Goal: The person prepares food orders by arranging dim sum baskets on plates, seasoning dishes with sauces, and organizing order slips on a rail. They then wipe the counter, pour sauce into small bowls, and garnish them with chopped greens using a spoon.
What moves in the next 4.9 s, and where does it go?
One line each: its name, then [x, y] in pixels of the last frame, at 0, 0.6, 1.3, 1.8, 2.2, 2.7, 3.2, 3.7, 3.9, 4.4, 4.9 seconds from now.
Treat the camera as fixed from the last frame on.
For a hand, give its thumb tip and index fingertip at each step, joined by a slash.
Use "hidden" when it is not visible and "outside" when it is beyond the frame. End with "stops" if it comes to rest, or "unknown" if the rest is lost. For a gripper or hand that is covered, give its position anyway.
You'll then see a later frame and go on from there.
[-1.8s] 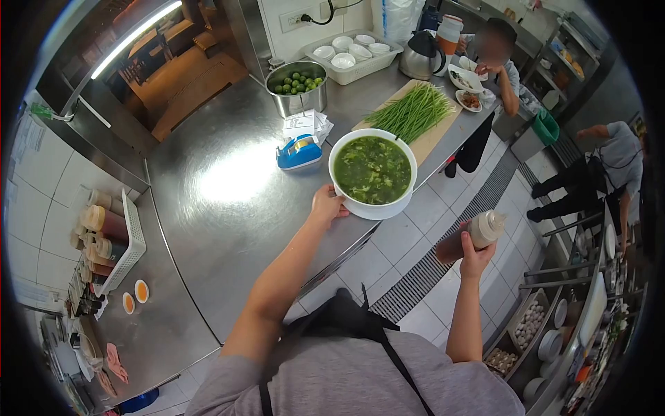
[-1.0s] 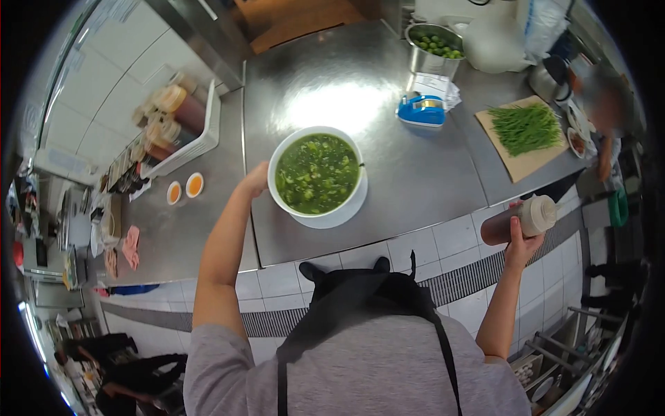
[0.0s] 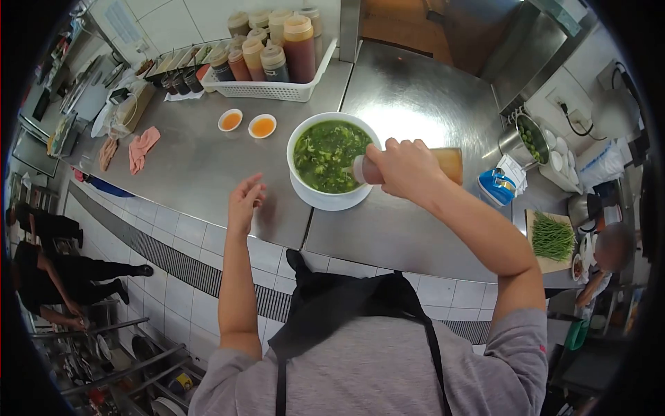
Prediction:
white underplate: [328, 201] [328, 201] [328, 201] [328, 201] [328, 201] [328, 201] [328, 201] [328, 201] [322, 203] [311, 190] [313, 193]
squeeze bottle of reddish-brown sauce: [409, 166] [423, 151] [396, 164] outside [212, 31] [280, 32] [300, 63] stops
pink cloth: [142, 148] [142, 148] [142, 148] [142, 148] [142, 148] [142, 148] [160, 155] [275, 243] [386, 253] [366, 218] [354, 219]
left hand: [260, 187]/[262, 177] [253, 208]/[255, 198] [257, 196]/[260, 187] [174, 162]/[179, 155] [153, 149]/[157, 144] [152, 135]/[154, 132] [148, 147]/[151, 153] [251, 193]/[259, 189] [296, 178]/[299, 164] [293, 156]/[298, 148] [290, 156]/[300, 144]
right hand: [389, 181]/[382, 155] [398, 163]/[395, 143] [371, 165]/[372, 124] outside [198, 26]/[219, 6] [259, 24]/[282, 1] [247, 67]/[255, 51] [275, 216]/[281, 220] [388, 234]/[399, 241] [376, 198]/[374, 196] [366, 197]/[365, 189]

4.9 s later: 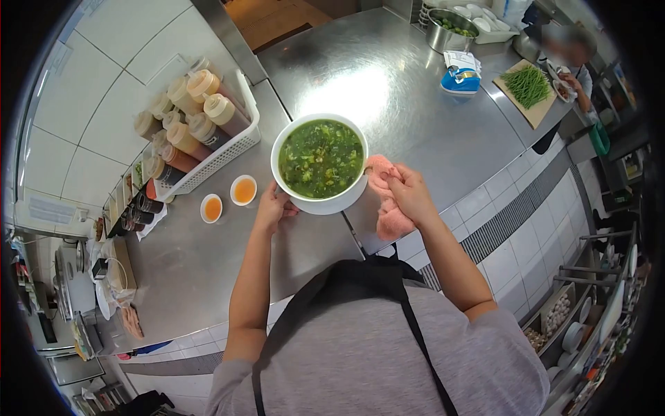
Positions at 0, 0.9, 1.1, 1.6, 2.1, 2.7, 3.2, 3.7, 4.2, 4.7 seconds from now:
white bowl of green soup: [320, 159] [305, 184] [300, 192] stops
white underplate: [328, 206] [322, 227] [320, 231] [311, 231] [304, 229] [309, 237] [315, 238] [324, 234] stops
pink cloth: [389, 198] [330, 236] [330, 254] [375, 192] [350, 255] [387, 209] [395, 205] [365, 219] [350, 227] [328, 236]
left hand: [289, 193]/[287, 177] [280, 222]/[275, 211] [274, 231]/[271, 221] [274, 234]/[270, 212] [272, 232]/[269, 212] [267, 229]/[271, 218] [265, 227]/[263, 208] [264, 229]/[262, 207] [266, 227]/[266, 213] [266, 226]/[266, 212]
right hand: [386, 173]/[378, 167] [326, 222]/[323, 206] [329, 233]/[324, 230] [333, 174]/[330, 167] [329, 259]/[331, 254] [347, 193]/[343, 189] [408, 152]/[397, 144] [327, 162]/[325, 160] [333, 198]/[325, 195] [315, 231]/[317, 226]

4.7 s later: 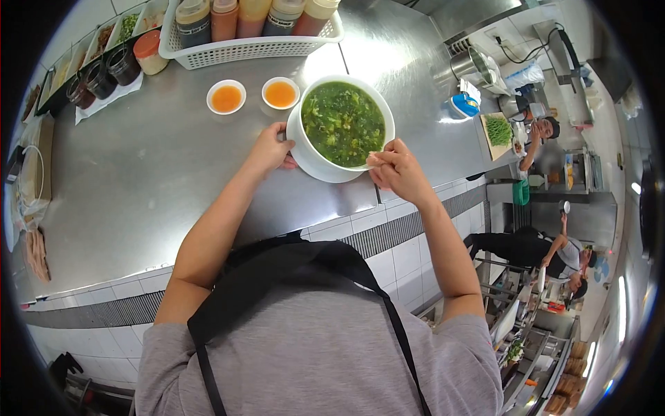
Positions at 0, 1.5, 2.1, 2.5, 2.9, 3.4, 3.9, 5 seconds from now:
white bowl of green soup: [343, 124] [370, 123] [373, 124] [375, 123] [377, 120] [377, 117] [379, 96] [382, 96]
white underplate: [322, 173] [351, 167] [349, 166] [342, 157] [338, 146] [353, 155] hidden hidden
pink cloth: [378, 172] [409, 157] [393, 173] [371, 178] [362, 176] [364, 178] [391, 131] [352, 157]
left hand: [294, 141]/[292, 127] [321, 128]/[321, 119] [324, 130]/[322, 122] [328, 131]/[323, 125] [324, 136]/[321, 125] [335, 98]/[337, 101] [332, 117]/[331, 116] [341, 123]/[333, 114]
right hand: [379, 162]/[374, 159] [415, 125]/[405, 120] [392, 175]/[392, 161] [366, 176]/[367, 164] [351, 177]/[357, 163] [378, 168]/[404, 165] [399, 120]/[409, 108] [382, 137]/[395, 137]

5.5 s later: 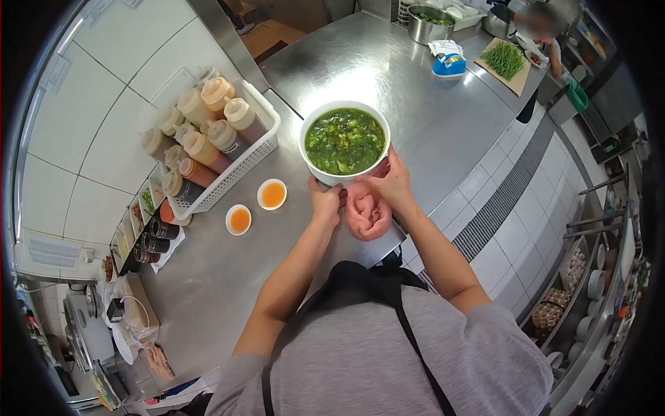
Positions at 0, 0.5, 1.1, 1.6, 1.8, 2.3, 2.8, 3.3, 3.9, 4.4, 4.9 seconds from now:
white bowl of green soup: [345, 140] [345, 134] [345, 135] [344, 134] [343, 135] [342, 137] [343, 133] [349, 128] [357, 117] [358, 86] [353, 65]
white underplate: [332, 182] [343, 180] [335, 176] [346, 177] [345, 177] [343, 179] [352, 178] [368, 166] [354, 157] [354, 118] [346, 94]
pink cloth: [368, 210] [362, 199] [361, 181] [391, 153] [378, 181] [269, 254] [286, 264] stops
left hand: [341, 184]/[317, 171] [328, 181]/[315, 173] [325, 179]/[321, 173] [328, 179]/[324, 175] [326, 178]/[323, 174] [300, 200]/[302, 193] [331, 180]/[315, 169] [344, 173]/[320, 164] [355, 152]/[329, 147] [357, 119]/[336, 116] [355, 93]/[333, 91]
right hand: [359, 179]/[389, 142] [353, 224]/[359, 193] [357, 200]/[355, 178] [391, 155]/[394, 147] [380, 196]/[384, 183] [286, 281]/[278, 260] [406, 127]/[402, 124] [390, 87]/[368, 91] [407, 93]/[393, 88] [411, 115]/[408, 117] [409, 118]/[407, 115]

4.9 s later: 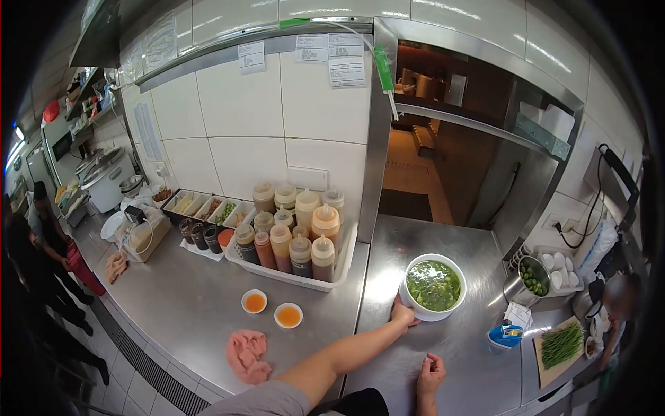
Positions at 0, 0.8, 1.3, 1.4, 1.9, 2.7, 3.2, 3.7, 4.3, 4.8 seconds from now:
white underplate: [407, 303] [423, 298] stops
wooden clothespin: hidden hidden hidden hidden hidden [192, 378] [175, 374] [210, 368] hidden hidden
left hand: [414, 308]/[403, 291] [389, 359]/[396, 350] [184, 388]/[182, 385] [201, 391]/[200, 389] [220, 370]/[222, 367] [181, 386]/[178, 387] [165, 383]/[161, 383] [207, 379]/[209, 382] [207, 364]/[209, 363] [182, 377]/[187, 374]
right hand: [426, 360]/[427, 357] [425, 357]/[422, 367] [283, 373]/[272, 362] [241, 369]/[233, 354] [194, 356]/[187, 342] [250, 378]/[241, 370] [277, 378]/[273, 374] [280, 390]/[269, 374] stops

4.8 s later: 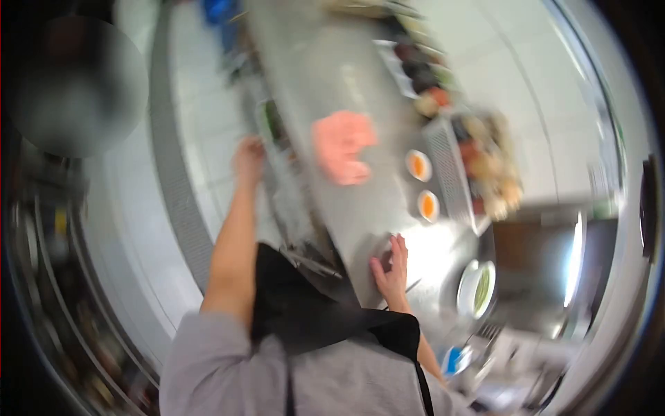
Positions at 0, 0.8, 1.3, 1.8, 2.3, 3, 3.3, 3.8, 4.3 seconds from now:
pink cloth: [343, 146] [343, 146] [343, 146] [343, 146] [332, 84] [372, 56] [392, 85] stops
small metal spoon: hidden hidden hidden hidden hidden [447, 91] [446, 89] [462, 88] [464, 98]
left hand: [247, 139]/[257, 140] [419, 303]/[423, 296] [415, 294]/[416, 289] [410, 280]/[410, 275] [360, 97]/[362, 94] [396, 69]/[402, 67] [410, 99]/[416, 99] [406, 94]/[415, 86] [407, 94]/[416, 88]
right hand: [376, 260]/[393, 240] [468, 330]/[465, 332] [466, 335]/[459, 333] [459, 252]/[457, 250] [460, 69]/[463, 74] [450, 87]/[454, 93] [460, 83]/[458, 86] [463, 86]/[461, 87] [474, 107]/[470, 110]

